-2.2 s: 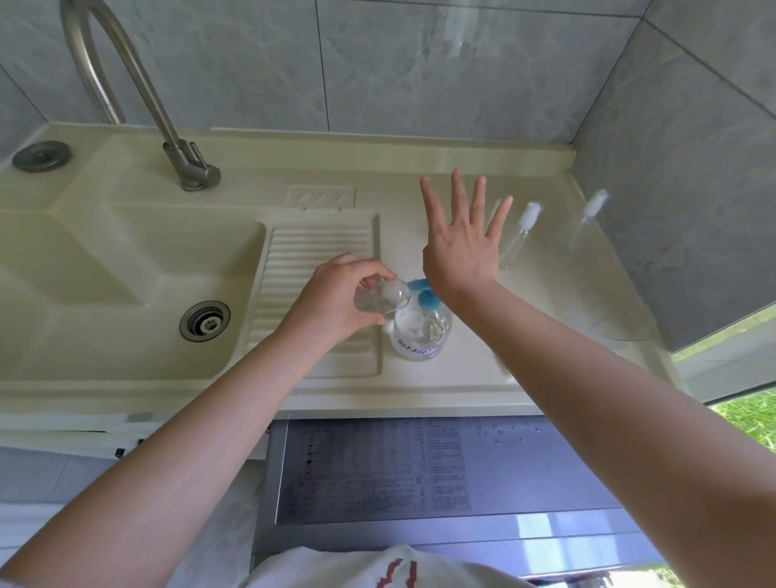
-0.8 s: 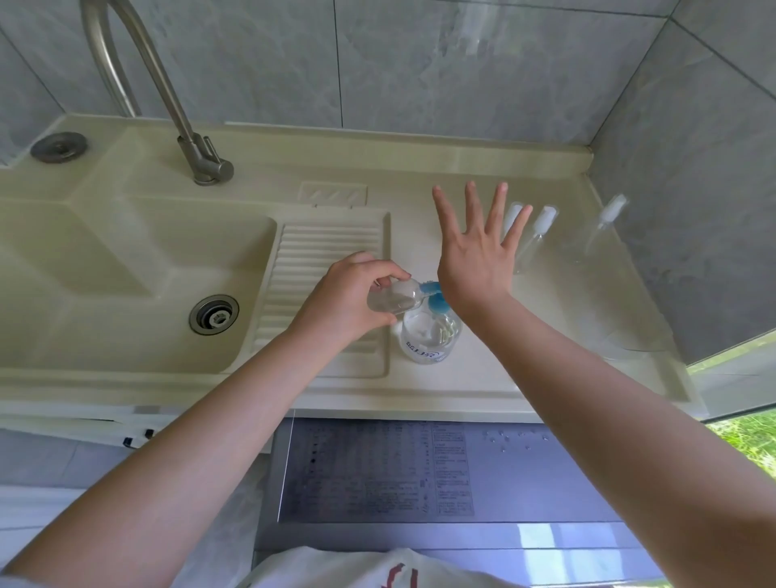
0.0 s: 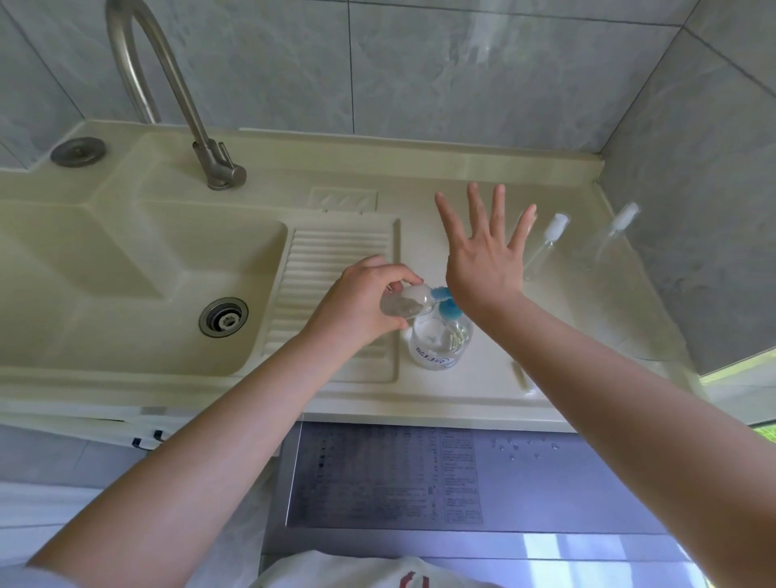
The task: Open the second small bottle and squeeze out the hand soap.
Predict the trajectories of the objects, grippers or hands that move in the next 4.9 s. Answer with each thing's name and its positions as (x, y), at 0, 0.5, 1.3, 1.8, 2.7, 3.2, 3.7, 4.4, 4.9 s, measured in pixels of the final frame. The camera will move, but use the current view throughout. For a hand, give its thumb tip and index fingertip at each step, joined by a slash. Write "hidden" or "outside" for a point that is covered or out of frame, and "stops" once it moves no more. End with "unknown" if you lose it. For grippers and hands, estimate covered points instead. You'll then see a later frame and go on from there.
right hand: (471, 250)/(448, 185) (476, 253)/(452, 191) (479, 252)/(456, 189) (480, 254)/(455, 184) (478, 253)/(455, 177) (473, 248)/(446, 173) (472, 254)/(456, 192) (484, 253)/(464, 180) (479, 261)/(462, 199)

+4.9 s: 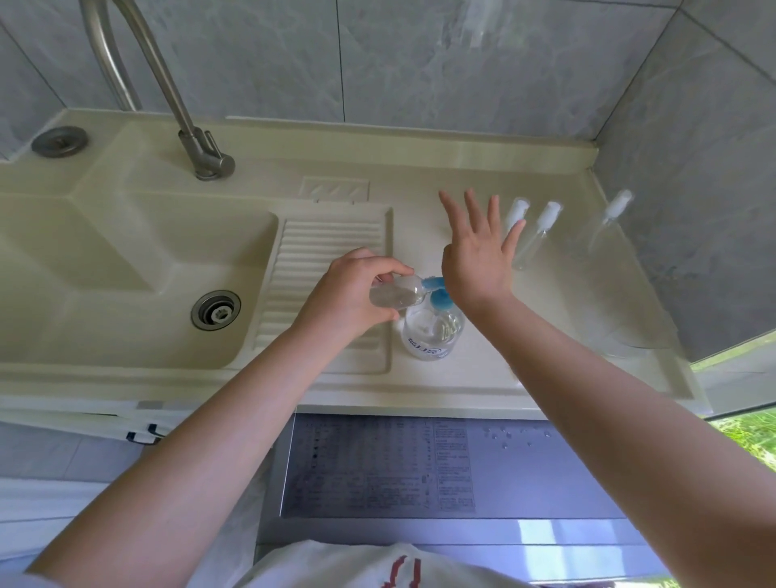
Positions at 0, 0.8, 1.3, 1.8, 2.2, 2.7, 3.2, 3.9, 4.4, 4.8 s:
right hand: (471, 250)/(453, 187) (453, 240)/(466, 195) (442, 242)/(462, 215) (441, 225)/(464, 199) (440, 229)/(459, 204) (441, 218)/(462, 196) (436, 216)/(460, 194) (434, 234)/(451, 209) (434, 231)/(450, 208) (432, 219)/(449, 196)

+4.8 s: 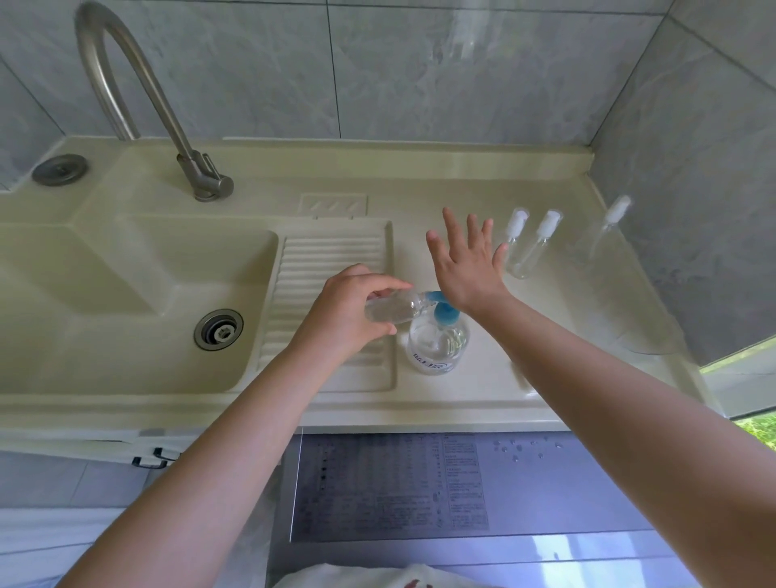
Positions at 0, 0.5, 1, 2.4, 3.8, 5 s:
right hand: (432, 235)/(448, 210) (421, 233)/(433, 206) (438, 238)/(453, 211) (429, 238)/(446, 210) (437, 237)/(452, 192) (433, 234)/(449, 188)

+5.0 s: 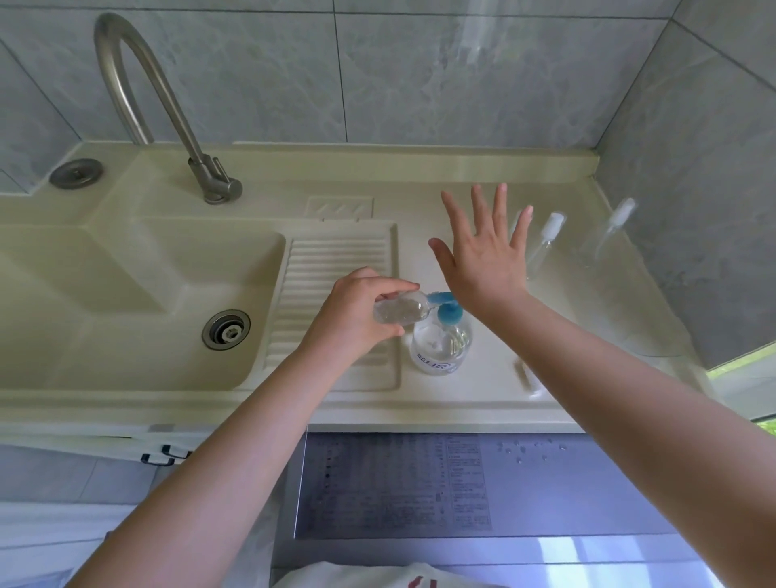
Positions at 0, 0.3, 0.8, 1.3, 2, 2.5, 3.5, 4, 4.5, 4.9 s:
right hand: (438, 235)/(453, 189) (437, 242)/(446, 206) (445, 237)/(455, 197) (444, 243)/(449, 202) (440, 236)/(457, 187) (450, 250)/(454, 191) (468, 258)/(442, 198) (473, 258)/(434, 195) (480, 258)/(436, 190) (460, 264)/(437, 191)

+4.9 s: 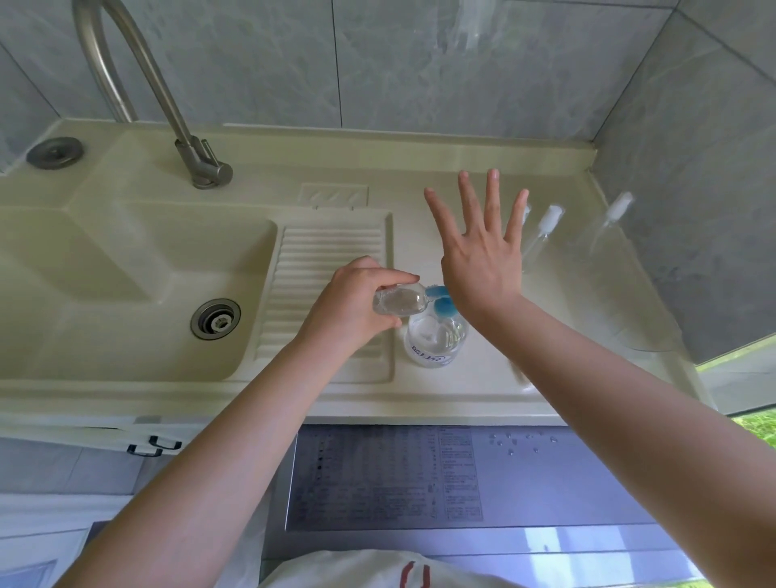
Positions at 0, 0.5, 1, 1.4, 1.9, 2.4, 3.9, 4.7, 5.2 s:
right hand: (457, 256)/(435, 180) (470, 249)/(441, 173) (470, 249)/(440, 177) (474, 246)/(446, 172) (472, 248)/(453, 178) (443, 240)/(472, 202) (433, 244)/(449, 232) (448, 238)/(466, 215) (450, 237)/(465, 209)

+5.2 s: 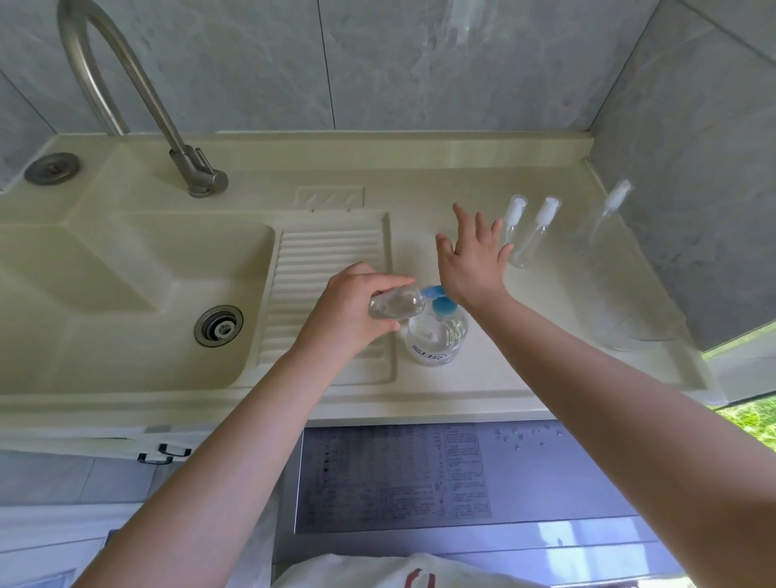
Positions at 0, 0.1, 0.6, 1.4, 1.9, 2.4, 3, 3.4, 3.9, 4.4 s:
right hand: (446, 234)/(460, 205) (442, 229)/(459, 200) (442, 234)/(463, 203) (450, 233)/(465, 197) (444, 235)/(459, 197) (438, 233)/(458, 198) (437, 228)/(457, 193) (429, 225)/(445, 191) (423, 223)/(440, 186) (428, 221)/(448, 181)

